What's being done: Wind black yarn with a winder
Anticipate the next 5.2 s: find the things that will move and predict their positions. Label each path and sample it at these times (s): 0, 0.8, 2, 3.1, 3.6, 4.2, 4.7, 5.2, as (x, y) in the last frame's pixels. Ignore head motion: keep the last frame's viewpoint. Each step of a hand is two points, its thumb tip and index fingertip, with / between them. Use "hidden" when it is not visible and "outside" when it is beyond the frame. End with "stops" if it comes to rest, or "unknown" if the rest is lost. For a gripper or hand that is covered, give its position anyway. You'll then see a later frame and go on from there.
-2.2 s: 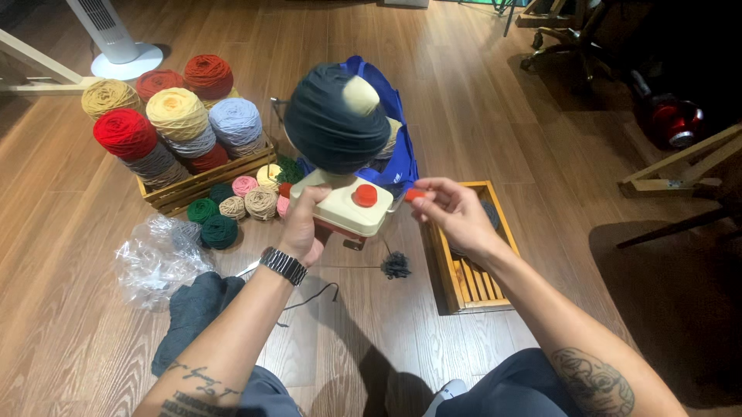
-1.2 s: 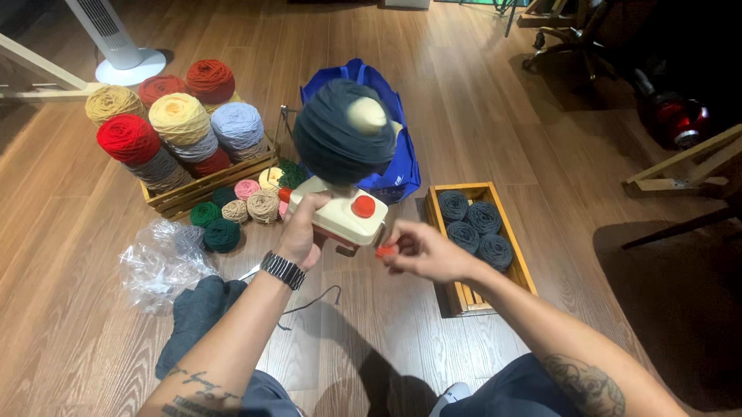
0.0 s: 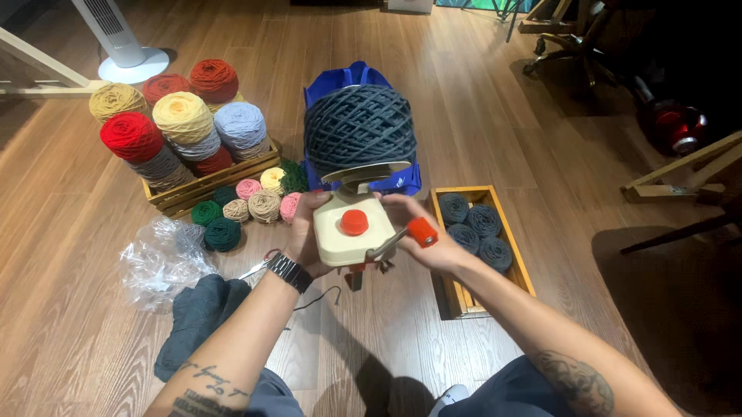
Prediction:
cream and red yarn winder: (351, 224) (323, 209) (356, 213) (330, 198) (338, 200) (356, 208) (340, 204) (356, 213)
dark gray-black yarn ball: (359, 130) (310, 113) (346, 109) (302, 99) (318, 104) (363, 128) (343, 129) (372, 139)
left hand: (329, 192)/(370, 187) (299, 181)/(337, 173) (325, 193)/(354, 176) (298, 176)/(333, 169) (307, 176)/(328, 164) (345, 194)/(340, 192) (327, 186)/(319, 185) (351, 199)/(332, 198)
right hand: (387, 244)/(379, 197) (432, 196)/(432, 209) (363, 246)/(359, 235) (433, 210)/(427, 210) (425, 235)/(424, 228) (434, 178)/(421, 182) (378, 260)/(373, 246) (419, 202)/(422, 188)

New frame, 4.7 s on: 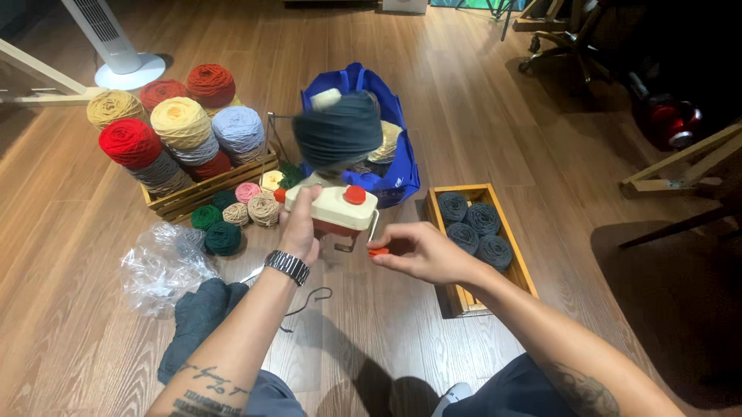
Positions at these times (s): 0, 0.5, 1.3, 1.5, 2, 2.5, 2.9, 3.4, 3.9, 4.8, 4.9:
cream and red yarn winder: (336, 205) (353, 214) (346, 219) (346, 221) (355, 231) (352, 231) (347, 225) (317, 215) (352, 251) (367, 256) (368, 254)
dark gray-black yarn ball: (337, 131) (367, 141) (362, 149) (356, 151) (385, 170) (379, 171) (369, 160) (327, 153) (398, 206) (418, 244) (416, 239)
left hand: (323, 187)/(315, 187) (347, 200)/(328, 199) (340, 200)/(323, 201) (341, 200)/(324, 201) (348, 200)/(340, 194) (347, 207)/(340, 192) (341, 206)/(331, 182) (316, 196)/(298, 174) (345, 231)/(350, 204) (375, 262)/(382, 239) (377, 258)/(382, 235)
right hand: (375, 260)/(369, 246) (414, 202)/(417, 187) (395, 254)/(395, 235) (388, 268)/(388, 248) (404, 217)/(424, 189) (433, 212)/(429, 236) (422, 225)/(423, 248) (413, 275)/(420, 299) (436, 232)/(435, 251) (431, 214)/(423, 210) (432, 212)/(426, 207)

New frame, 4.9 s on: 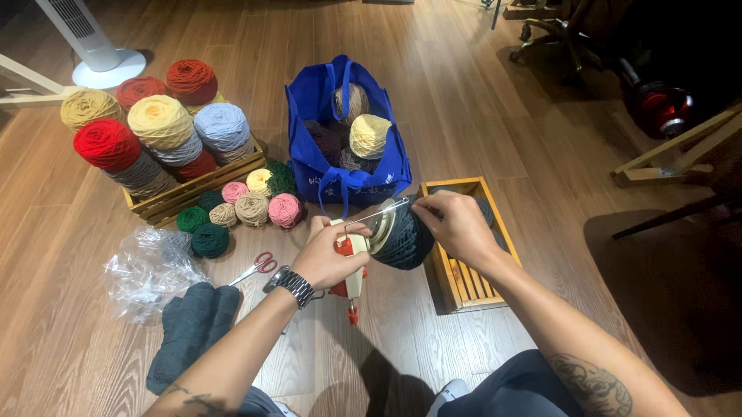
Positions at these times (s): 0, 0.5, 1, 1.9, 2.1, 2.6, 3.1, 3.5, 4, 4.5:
cream and red yarn winder: (355, 255) (352, 246) (348, 227) (348, 223) (349, 223) (350, 222) (351, 223) (349, 223) (340, 254) (334, 264)
dark gray-black yarn ball: (405, 239) (401, 225) (394, 208) (391, 207) (395, 209) (399, 208) (398, 212) (399, 213) (391, 232) (391, 255)
left hand: (364, 259)/(369, 234) (365, 252)/(365, 228) (359, 242)/(357, 214) (357, 240)/(357, 214) (360, 243)/(359, 214) (362, 243)/(364, 213) (361, 246)/(361, 217) (359, 245)/(358, 219) (345, 246)/(355, 225) (338, 252)/(351, 244)
right hand: (420, 209)/(413, 204) (421, 207)/(415, 201) (420, 208)/(412, 200) (412, 212)/(413, 206) (416, 206)/(416, 205) (417, 205)/(410, 206) (421, 212)/(423, 217) (427, 205)/(430, 211) (421, 234)/(427, 203) (420, 291)/(389, 211)

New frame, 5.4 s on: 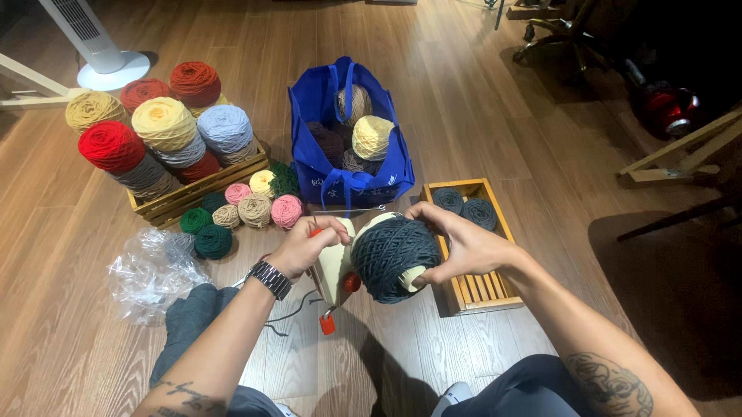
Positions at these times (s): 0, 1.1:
dark gray-black yarn ball: (394, 258) (400, 229)
left hand: (340, 238)/(352, 239) (336, 222)/(344, 223)
right hand: (421, 285)/(402, 230) (412, 243)/(403, 217)

